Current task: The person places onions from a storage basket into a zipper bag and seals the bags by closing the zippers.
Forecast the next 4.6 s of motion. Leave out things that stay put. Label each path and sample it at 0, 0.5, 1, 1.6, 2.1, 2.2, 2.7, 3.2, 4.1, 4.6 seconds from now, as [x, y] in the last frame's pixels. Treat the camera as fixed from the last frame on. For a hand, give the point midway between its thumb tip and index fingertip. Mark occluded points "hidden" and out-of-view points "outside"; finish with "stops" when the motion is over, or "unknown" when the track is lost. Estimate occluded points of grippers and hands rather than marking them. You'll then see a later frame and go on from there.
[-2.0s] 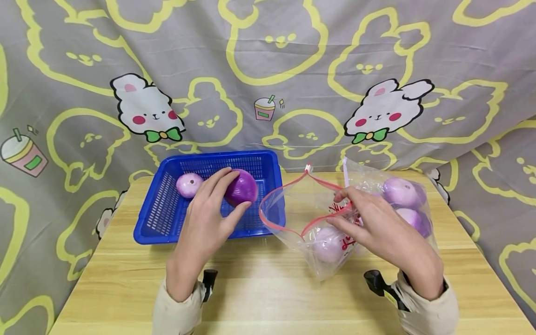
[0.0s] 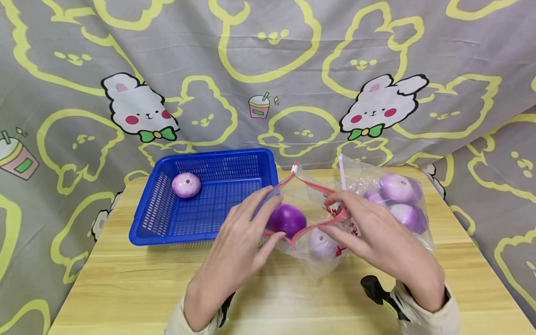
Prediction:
purple onion: [286, 221] [310, 220] [310, 220] [307, 234] [304, 249] [304, 242] [320, 238] stops
clear bag with red zipper: [308, 221] [310, 222] [312, 223] [313, 231] [317, 240] [315, 237] [312, 228] [312, 231] stops
left hand: [284, 218] [284, 240] [280, 242] [282, 231] [282, 235] [282, 236] [252, 216] [226, 215] [200, 194] [204, 182]

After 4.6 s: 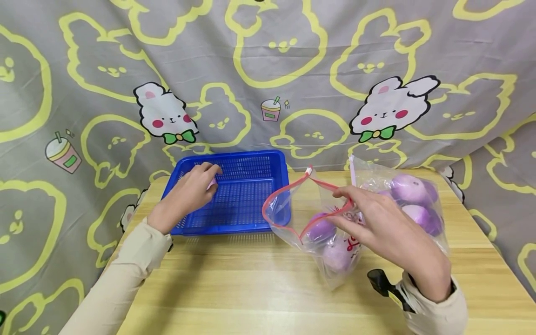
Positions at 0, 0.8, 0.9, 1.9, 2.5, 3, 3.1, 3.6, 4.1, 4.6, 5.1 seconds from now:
purple onion with pale top: [209, 185] [209, 185] [209, 185] hidden [219, 184] [223, 179] [225, 178] [233, 174] [245, 178] [260, 186] [271, 191]
left hand: [218, 179] [221, 170] [221, 171] [210, 191] [222, 187] [228, 182] [231, 180] [241, 172] [251, 175] [265, 185] [279, 194]

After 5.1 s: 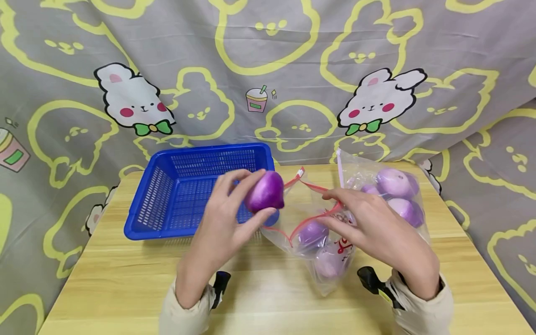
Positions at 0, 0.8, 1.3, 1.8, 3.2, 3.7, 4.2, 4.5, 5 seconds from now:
purple onion: [312, 234] [312, 234] [312, 234] [291, 249] [291, 283] [267, 279] stops
purple onion with pale top: [265, 193] [288, 223] [296, 242] [298, 275] [336, 286] [304, 281] stops
clear bag with red zipper: [310, 230] [311, 222] [300, 236] [305, 260] [342, 253] [322, 256] [309, 254] [307, 254] [304, 254]
left hand: [271, 193] [294, 216] [252, 193] [273, 208] [269, 204] [286, 223] [279, 229] [274, 231] [271, 233]
right hand: [321, 210] [324, 209] [330, 223] [332, 223] [423, 230] [313, 220] [277, 225] [273, 231] [275, 231]

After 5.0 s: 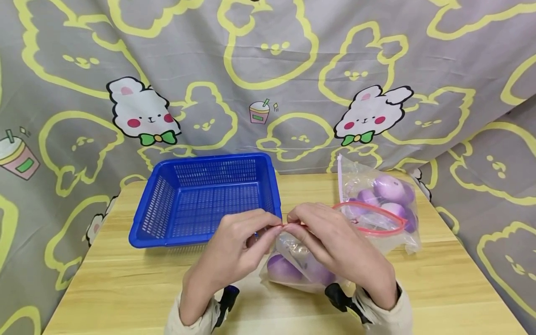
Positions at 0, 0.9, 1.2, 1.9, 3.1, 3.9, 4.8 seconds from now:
clear bag with red zipper: [314, 251] [315, 249] [314, 249] [313, 249] [306, 245] [303, 240] [302, 236]
left hand: [282, 232] [294, 231] [287, 230] [277, 225] [266, 216] [256, 210] [247, 206]
right hand: [286, 231] [297, 227] [297, 226] [303, 220] [313, 211] [320, 205] [330, 200]

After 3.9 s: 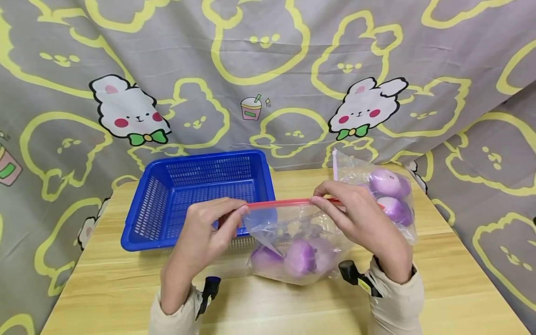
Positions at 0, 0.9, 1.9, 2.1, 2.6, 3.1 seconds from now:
purple onion: [266, 261] [266, 261] [266, 261] [266, 261] [266, 261] [287, 262]
purple onion with pale top: [300, 258] [300, 258] [300, 258] [300, 258] [297, 254] [316, 248]
clear bag with red zipper: [297, 240] [296, 236] [297, 234] [298, 234] [295, 232] [312, 227]
left hand: [248, 211] [239, 207] [234, 207] [232, 207] [222, 206] [234, 192]
right hand: [314, 203] [324, 197] [338, 192] [342, 191] [359, 186] [376, 179]

